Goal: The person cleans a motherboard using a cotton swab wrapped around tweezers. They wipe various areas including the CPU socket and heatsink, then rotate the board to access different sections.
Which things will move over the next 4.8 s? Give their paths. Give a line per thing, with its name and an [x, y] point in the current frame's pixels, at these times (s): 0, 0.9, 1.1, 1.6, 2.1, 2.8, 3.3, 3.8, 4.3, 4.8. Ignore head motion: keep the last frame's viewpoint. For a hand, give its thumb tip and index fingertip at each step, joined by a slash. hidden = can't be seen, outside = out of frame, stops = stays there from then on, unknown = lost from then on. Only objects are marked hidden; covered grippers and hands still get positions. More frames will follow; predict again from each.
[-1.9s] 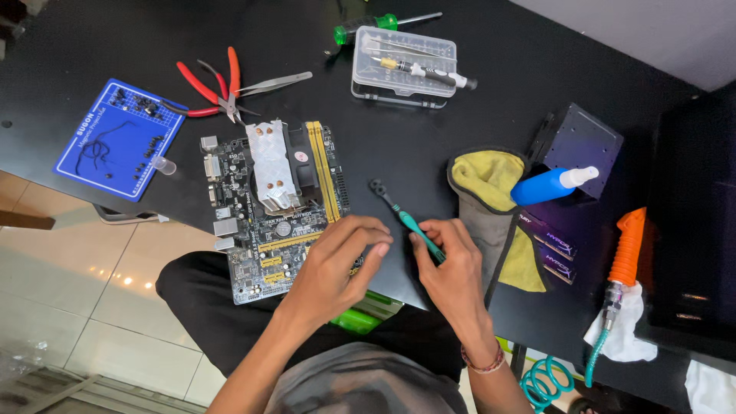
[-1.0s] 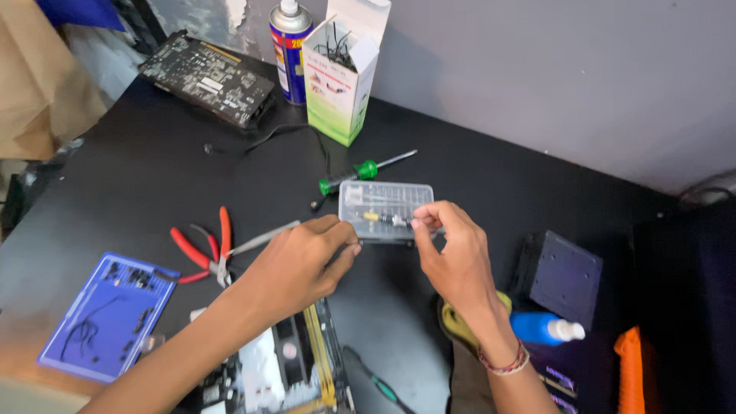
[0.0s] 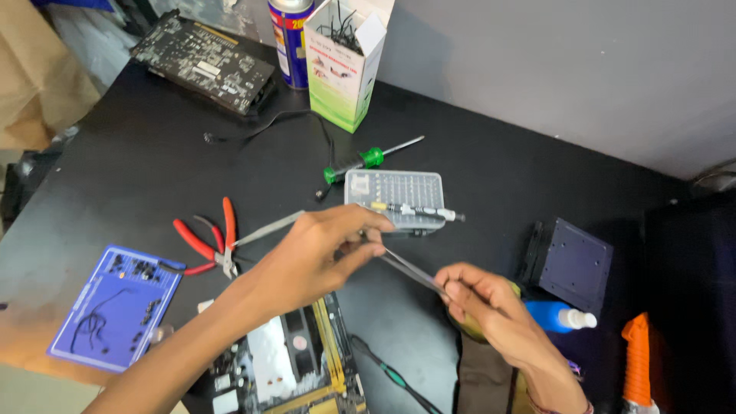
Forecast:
long straight metal tweezers: [412, 271] outside outside outside outside [471, 413] [429, 411] [410, 409] [405, 413] outside
left hand: [381, 249]/[393, 230] outside outside outside outside outside outside/[447, 397] [430, 403]/[435, 390] outside/[445, 412] outside/[427, 404]
right hand: [448, 286]/[435, 288] outside outside outside outside outside/[508, 411] [498, 403]/[491, 393] outside/[481, 395] outside/[486, 360] [508, 392]/[501, 374]

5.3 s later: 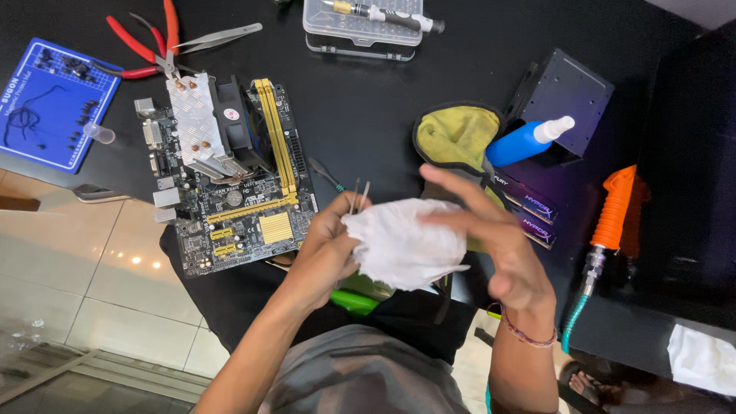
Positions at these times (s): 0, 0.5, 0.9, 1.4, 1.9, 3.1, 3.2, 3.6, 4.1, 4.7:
long straight metal tweezers: [354, 207] [344, 213] [342, 220] [326, 220] [361, 236] [333, 208] [341, 213] [334, 217] hidden hidden
large white tissue: [405, 241] [412, 240] [410, 240] [405, 228] [410, 231] [407, 214] [410, 223] [410, 229] [415, 243] [404, 238]
left hand: [367, 237]/[369, 220] [365, 221]/[370, 214] [377, 229]/[365, 217] [364, 218]/[350, 216] [398, 235]/[399, 224] [362, 224]/[362, 203] [371, 233]/[374, 213] [366, 224]/[368, 204] [389, 257]/[419, 240] [384, 235]/[395, 232]
right hand: [504, 283]/[419, 222] [415, 226]/[425, 214] [397, 268]/[405, 202] [414, 230]/[404, 244] [406, 223]/[409, 258] [470, 212]/[429, 175] [418, 260]/[422, 168] [428, 224]/[415, 218] [406, 237]/[412, 270] [409, 238]/[405, 253]

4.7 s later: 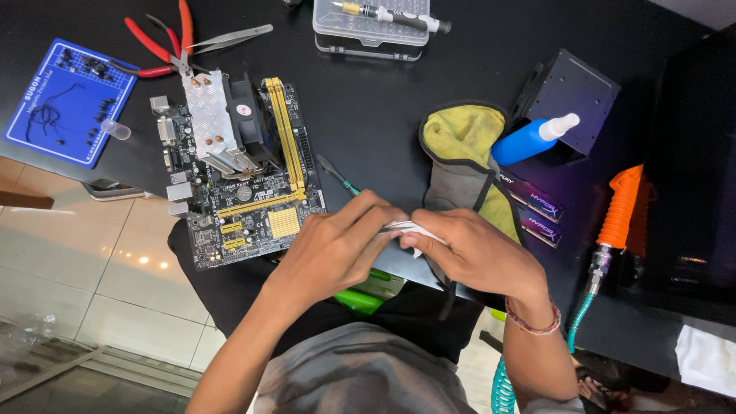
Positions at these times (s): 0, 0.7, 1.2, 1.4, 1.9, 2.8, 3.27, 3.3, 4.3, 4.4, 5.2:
long straight metal tweezers: hidden [369, 216] [343, 170] [343, 165] [357, 169] [294, 212] [282, 242] [282, 242] [291, 235] [290, 228] [348, 197]
large white tissue: [412, 231] [433, 234] [410, 153] [401, 152] [389, 174] stops
small white tissue wad: hidden [379, 224] [377, 170] [373, 161] [397, 159] [348, 213] [338, 225] [339, 225] [346, 209] stops
left hand: [392, 228]/[402, 225] [388, 214]/[381, 230] [379, 171]/[378, 164] [375, 157]/[368, 158] [395, 170]/[390, 161] [335, 209]/[329, 203] [326, 217]/[328, 210] [325, 217]/[332, 210] [334, 211]/[330, 202] [334, 208]/[331, 203] [347, 217]/[361, 184]
right hand: [416, 233]/[412, 247] [427, 225]/[424, 246] [415, 155]/[412, 107] [402, 162]/[407, 112] [401, 172]/[402, 155] [360, 201]/[353, 189] [348, 219]/[346, 208] [349, 218]/[348, 209] [354, 205]/[358, 192] [350, 203]/[354, 192] [353, 206]/[362, 194]

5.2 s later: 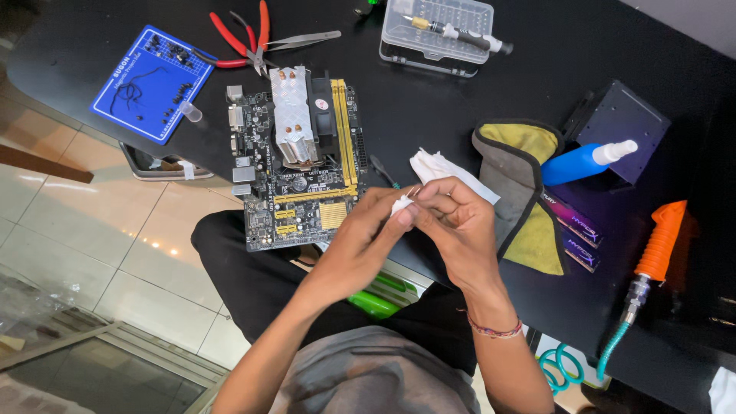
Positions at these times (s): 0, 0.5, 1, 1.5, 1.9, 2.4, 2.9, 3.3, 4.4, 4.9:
long straight metal tweezers: [409, 195] [403, 196] [423, 211] [444, 220] [440, 208] [438, 212] [442, 216] [439, 215] [439, 233] [436, 234]
small white tissue wad: [401, 206] [389, 193] [366, 186] [401, 208] [403, 203] [400, 211] [401, 206] [400, 209] [379, 204] [390, 205]
left hand: [410, 213]/[421, 185] [386, 201]/[403, 170] [376, 196]/[360, 165] [400, 217]/[398, 201] [392, 216]/[393, 206] [394, 208]/[389, 190] [391, 197]/[384, 189] [401, 212]/[395, 197] [376, 203]/[378, 186] [390, 206]/[379, 196]
right hand: [408, 205]/[418, 195] [392, 206]/[390, 197] [420, 213]/[410, 203] [407, 214]/[407, 207] [409, 202]/[407, 200] [396, 221]/[412, 206] [401, 221]/[417, 198] [415, 211]/[408, 217] [433, 239]/[428, 221] [426, 239]/[421, 220]

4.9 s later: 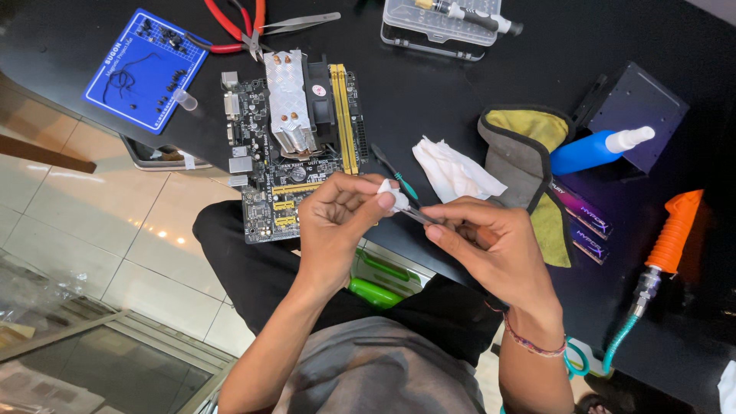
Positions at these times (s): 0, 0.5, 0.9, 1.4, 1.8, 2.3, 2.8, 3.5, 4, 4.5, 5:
long straight metal tweezers: [439, 227] [443, 224] [438, 230] [437, 226] [436, 222] [436, 222] [449, 201] [376, 233] [379, 219] [406, 202] [378, 214]
small white tissue wad: [392, 197] [398, 196] [398, 205] [383, 188] [388, 189] [387, 195] [378, 192] [345, 185] [353, 173] [361, 175] [353, 171]
left hand: [392, 197]/[380, 188] [395, 204]/[387, 189] [400, 210]/[395, 196] [377, 193]/[376, 181] [382, 197]/[374, 186] [390, 205]/[383, 188] [379, 216]/[359, 183] [330, 225]/[293, 188] [332, 222]/[298, 198] stops
right hand: [429, 232]/[424, 212] [434, 230]/[431, 216] [437, 236]/[432, 222] [436, 234]/[438, 214] [433, 228]/[435, 215] [433, 228]/[437, 218] [443, 201]/[432, 190] [372, 226]/[366, 223] [379, 213]/[368, 209] [402, 200]/[398, 193] [372, 207]/[367, 206]

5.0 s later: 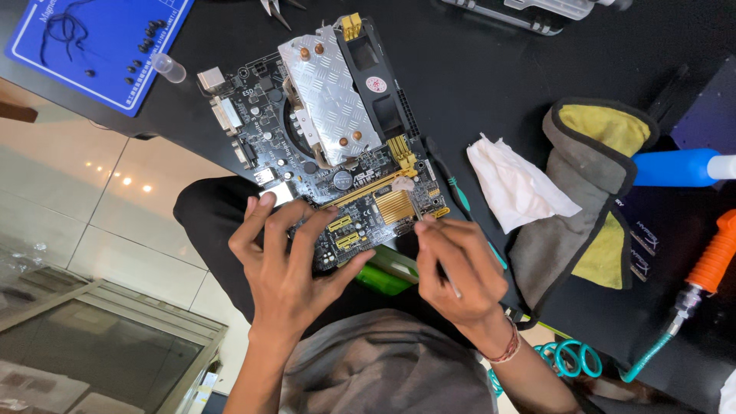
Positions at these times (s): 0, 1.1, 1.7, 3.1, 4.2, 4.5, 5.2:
long straight metal tweezers: [434, 243] [481, 214] [453, 234] [465, 211] [475, 232] [476, 229] [471, 218]
small white tissue wad: [403, 184] [413, 180] [403, 186] [403, 181] [409, 196] [406, 192] [402, 201]
left hand: [372, 245]/[330, 214] [371, 246]/[327, 214] [368, 247]/[326, 215] [363, 248]/[323, 213] [388, 197]/[366, 192] [391, 204]/[370, 191] [393, 202]/[366, 192]
right hand: [426, 233]/[419, 231] [476, 208]/[467, 205] [442, 224]/[433, 224] [460, 210]/[454, 203] [473, 231]/[470, 227] [475, 231]/[474, 225] [468, 216]/[462, 209]

